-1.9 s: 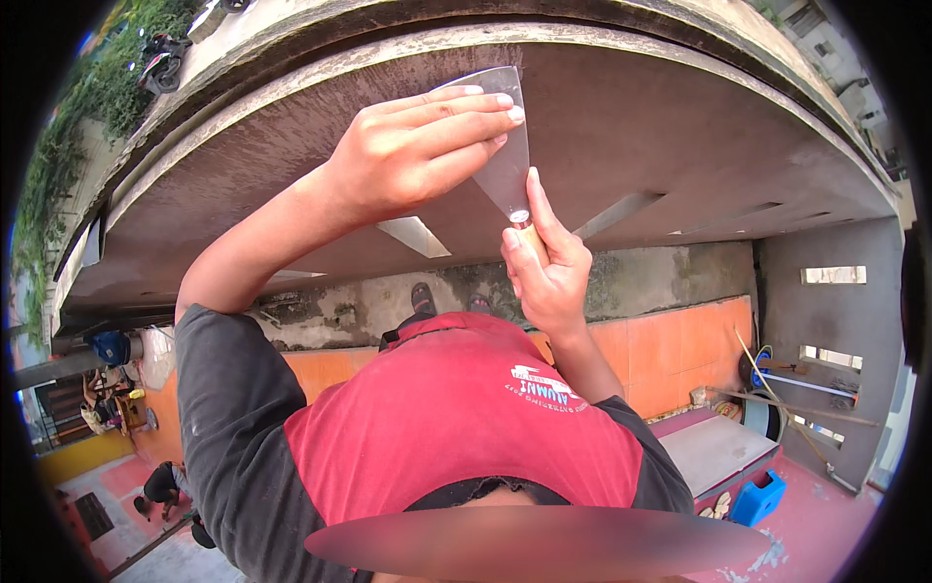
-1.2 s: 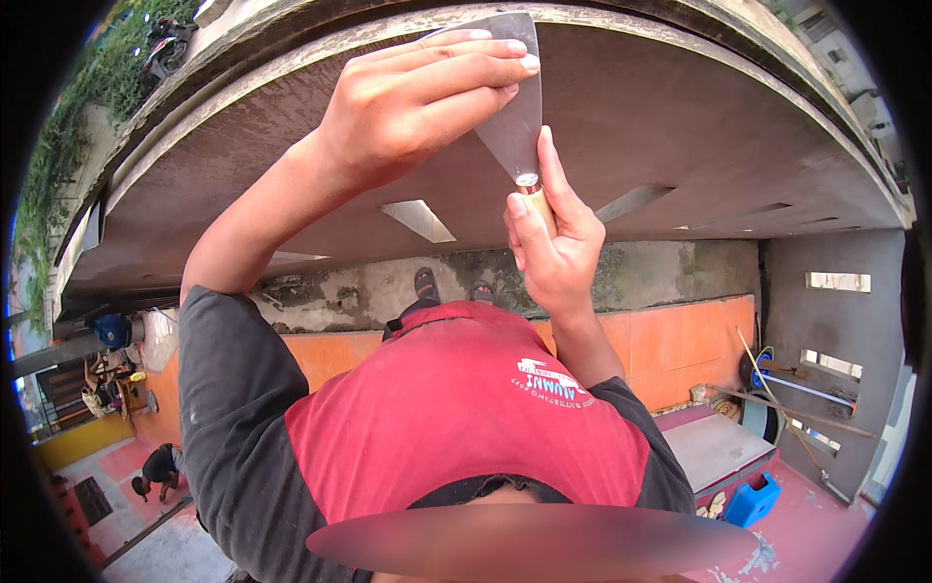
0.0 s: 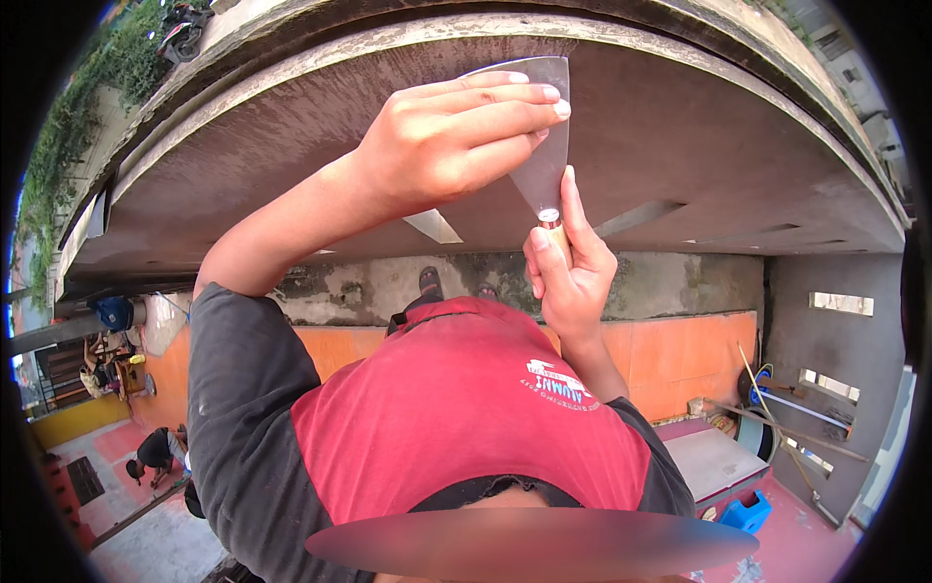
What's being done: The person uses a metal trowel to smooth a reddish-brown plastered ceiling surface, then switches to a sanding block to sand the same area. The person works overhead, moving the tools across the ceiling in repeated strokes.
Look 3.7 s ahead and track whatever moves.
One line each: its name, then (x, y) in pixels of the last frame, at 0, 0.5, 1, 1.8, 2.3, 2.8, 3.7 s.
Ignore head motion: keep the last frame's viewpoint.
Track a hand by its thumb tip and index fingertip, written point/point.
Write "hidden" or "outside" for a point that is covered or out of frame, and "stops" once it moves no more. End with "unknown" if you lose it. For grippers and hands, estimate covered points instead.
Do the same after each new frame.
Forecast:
metal scraper with wooden handle: (542, 166) (540, 161) (531, 185) (542, 157) (543, 170) (547, 169) (535, 155)
left hand: (507, 146)/(517, 134) (510, 143)/(519, 126) (510, 162)/(517, 154) (513, 148)/(525, 132) (517, 145)/(525, 132) (523, 139)/(530, 126) (509, 132)/(516, 117)

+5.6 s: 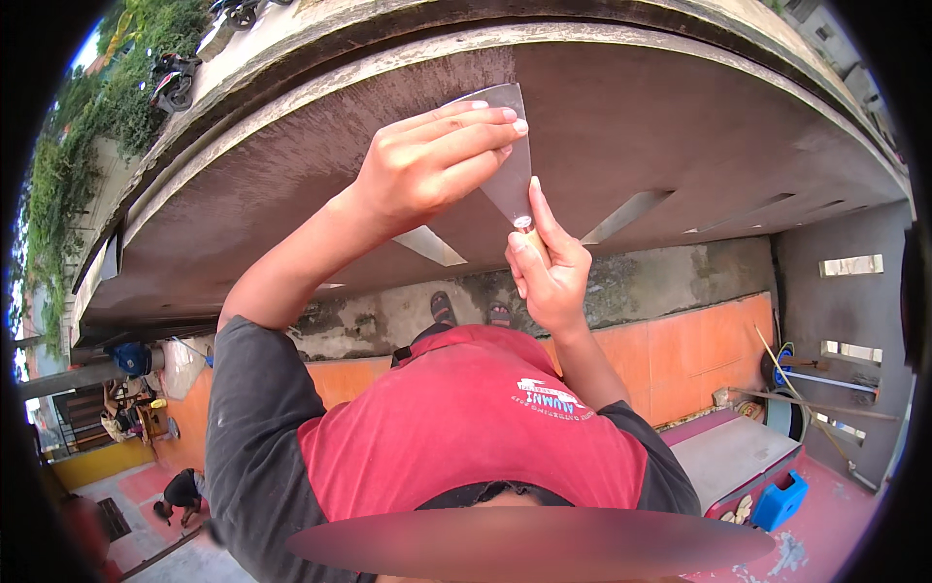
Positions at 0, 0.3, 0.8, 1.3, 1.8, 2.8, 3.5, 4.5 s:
metal scraper with wooden handle: (508, 181) (515, 168) (515, 158) (515, 144) (518, 139) (532, 146) (521, 151) (497, 173)
left hand: (482, 155)/(486, 148) (489, 146)/(493, 132) (491, 136)/(497, 124) (492, 127)/(499, 114) (497, 108)/(496, 102) (507, 130)/(511, 121) (501, 134)/(502, 121) (476, 150)/(480, 143)
right hand: (514, 240)/(527, 183) (517, 228)/(533, 166) (517, 223)/(534, 161) (519, 220)/(537, 155) (521, 209)/(539, 144) (529, 216)/(546, 156) (523, 221)/(540, 160) (503, 232)/(519, 173)

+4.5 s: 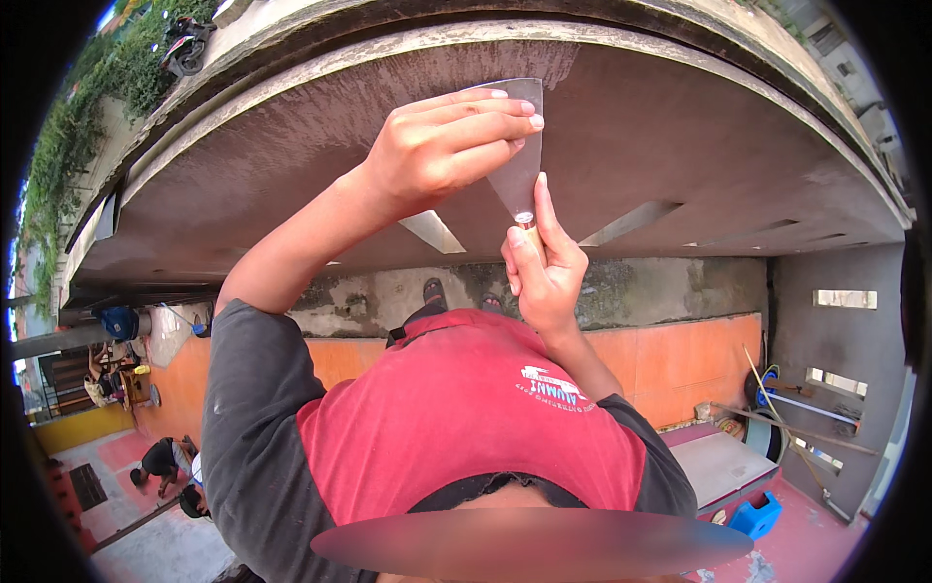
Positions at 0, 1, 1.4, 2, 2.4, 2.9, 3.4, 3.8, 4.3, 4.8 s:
metal scraper with wooden handle: (515, 175) (511, 161) (512, 186) (545, 161) (543, 176) (578, 115) (593, 107) (459, 228) (401, 313) (424, 287)
left hand: (498, 150)/(504, 143) (496, 145)/(502, 133) (496, 155)/(501, 144) (527, 137)/(535, 128) (527, 144)/(537, 134) (551, 113)/(572, 97) (460, 277)/(472, 275) (382, 319)/(391, 310) (387, 359)/(396, 347) (385, 334)/(398, 321)
right hand: (513, 235)/(536, 177) (508, 230)/(531, 173) (512, 237)/(532, 181) (539, 220)/(562, 162) (539, 227)/(560, 168) (564, 184)/(594, 123) (570, 172)/(610, 123) (463, 276)/(490, 224) (414, 354)/(414, 326) (439, 337)/(440, 307)

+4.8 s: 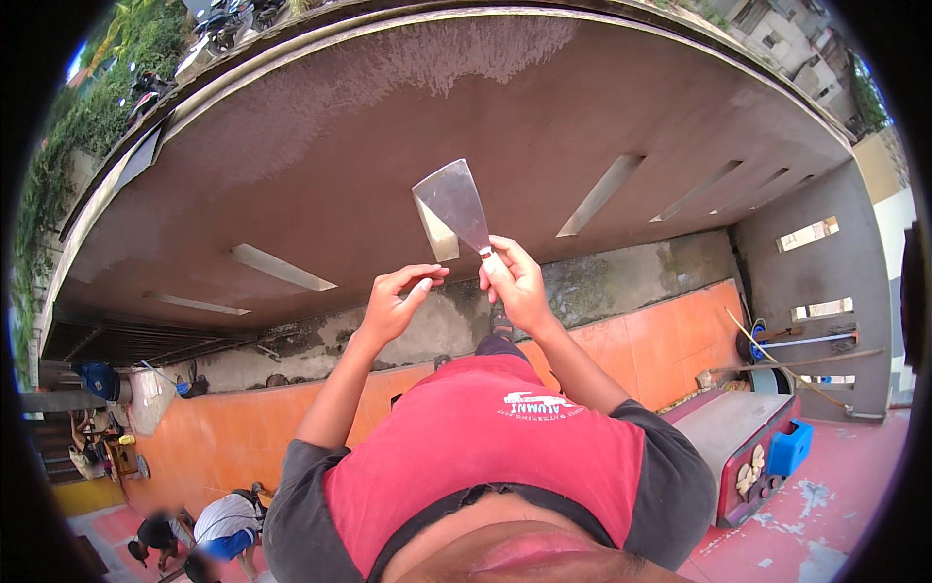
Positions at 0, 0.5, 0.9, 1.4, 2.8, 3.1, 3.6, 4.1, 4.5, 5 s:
metal scraper with wooden handle: (466, 222) (537, 180) (555, 139) (546, 112) (547, 110) (543, 110) (545, 124) (512, 180) (522, 187) (521, 190)
left hand: (428, 280)/(439, 266) (542, 157)/(556, 160) (564, 113)/(576, 115) (552, 87)/(553, 89) (557, 80)/(548, 79) (552, 82)/(544, 81) (552, 100)/(546, 98) (514, 160)/(510, 159) (525, 167)/(520, 163) (520, 171)/(514, 167)
right hand: (486, 264)/(480, 241) (562, 229)/(545, 206) (581, 172)/(565, 188) (573, 143)/(558, 163) (566, 141)/(557, 165) (565, 139)/(553, 165) (571, 149)/(555, 176) (614, 178)/(615, 134) (556, 139)/(611, 95) (561, 134)/(614, 94)

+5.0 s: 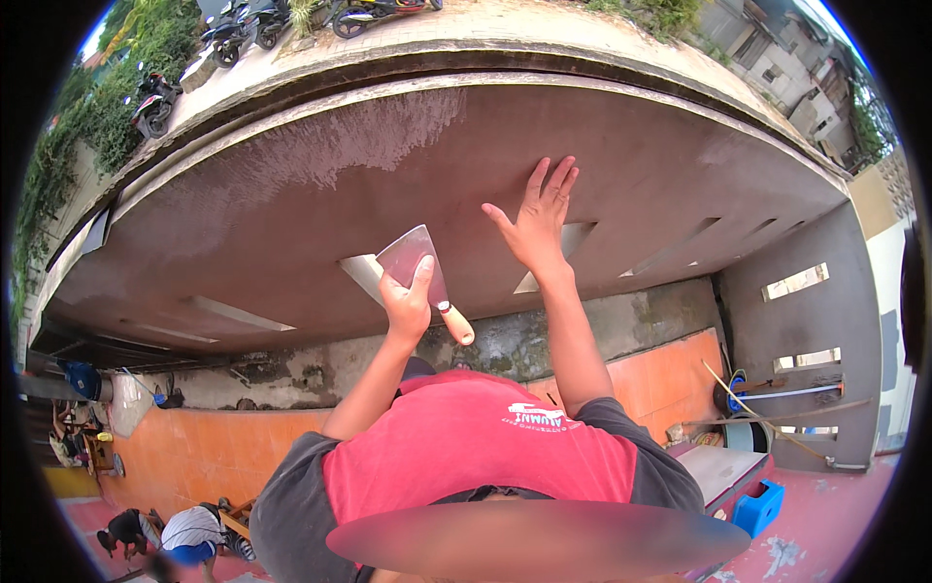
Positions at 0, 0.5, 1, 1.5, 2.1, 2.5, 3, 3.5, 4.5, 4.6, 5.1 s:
metal scraper with wooden handle: (425, 280) (375, 322) (381, 345) (485, 367) (512, 352) (470, 273) (429, 219) (420, 216) stops
left hand: (424, 260)/(421, 253) (373, 303)/(372, 292) (381, 331)/(380, 318) (493, 350)/(491, 345) (516, 329)/(513, 324) (468, 246)/(472, 240) (433, 193)/(453, 178) (432, 186)/(450, 175) stops
right hand: (484, 209)/(548, 160) (435, 340)/(459, 298) (400, 405)/(403, 372) (493, 413)/(486, 401) (532, 385)/(515, 386) (511, 299)/(486, 289) (456, 253)/(451, 250) (445, 250)/(442, 249) (443, 252)/(431, 244) stops

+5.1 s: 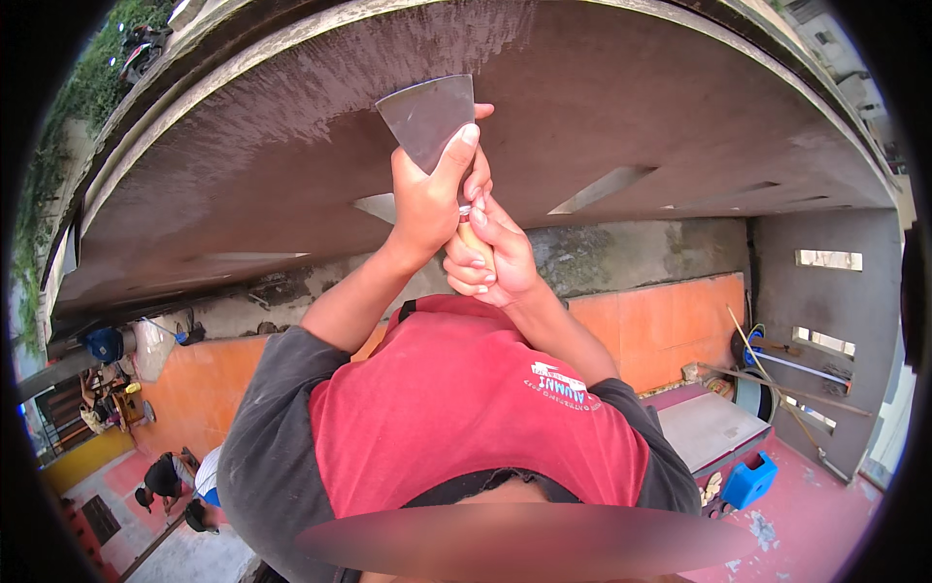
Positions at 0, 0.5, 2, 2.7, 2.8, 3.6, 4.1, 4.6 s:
metal scraper with wooden handle: (446, 160) (450, 164) (449, 176) (478, 127) (477, 143) (495, 113) stops
left hand: (473, 126)/(488, 110) (477, 130)/(491, 113) (478, 139)/(494, 120) (511, 102)/(526, 83) (512, 112)/(527, 93) (535, 85)/(545, 59) (534, 81)/(544, 57) (531, 78)/(551, 58)
right hand: (478, 207)/(472, 204) (483, 207)/(470, 200) (485, 216)/(468, 207) (513, 182)/(494, 172) (510, 189)/(492, 180) (533, 170)/(516, 155) (530, 167)/(514, 158) (534, 163)/(522, 160)

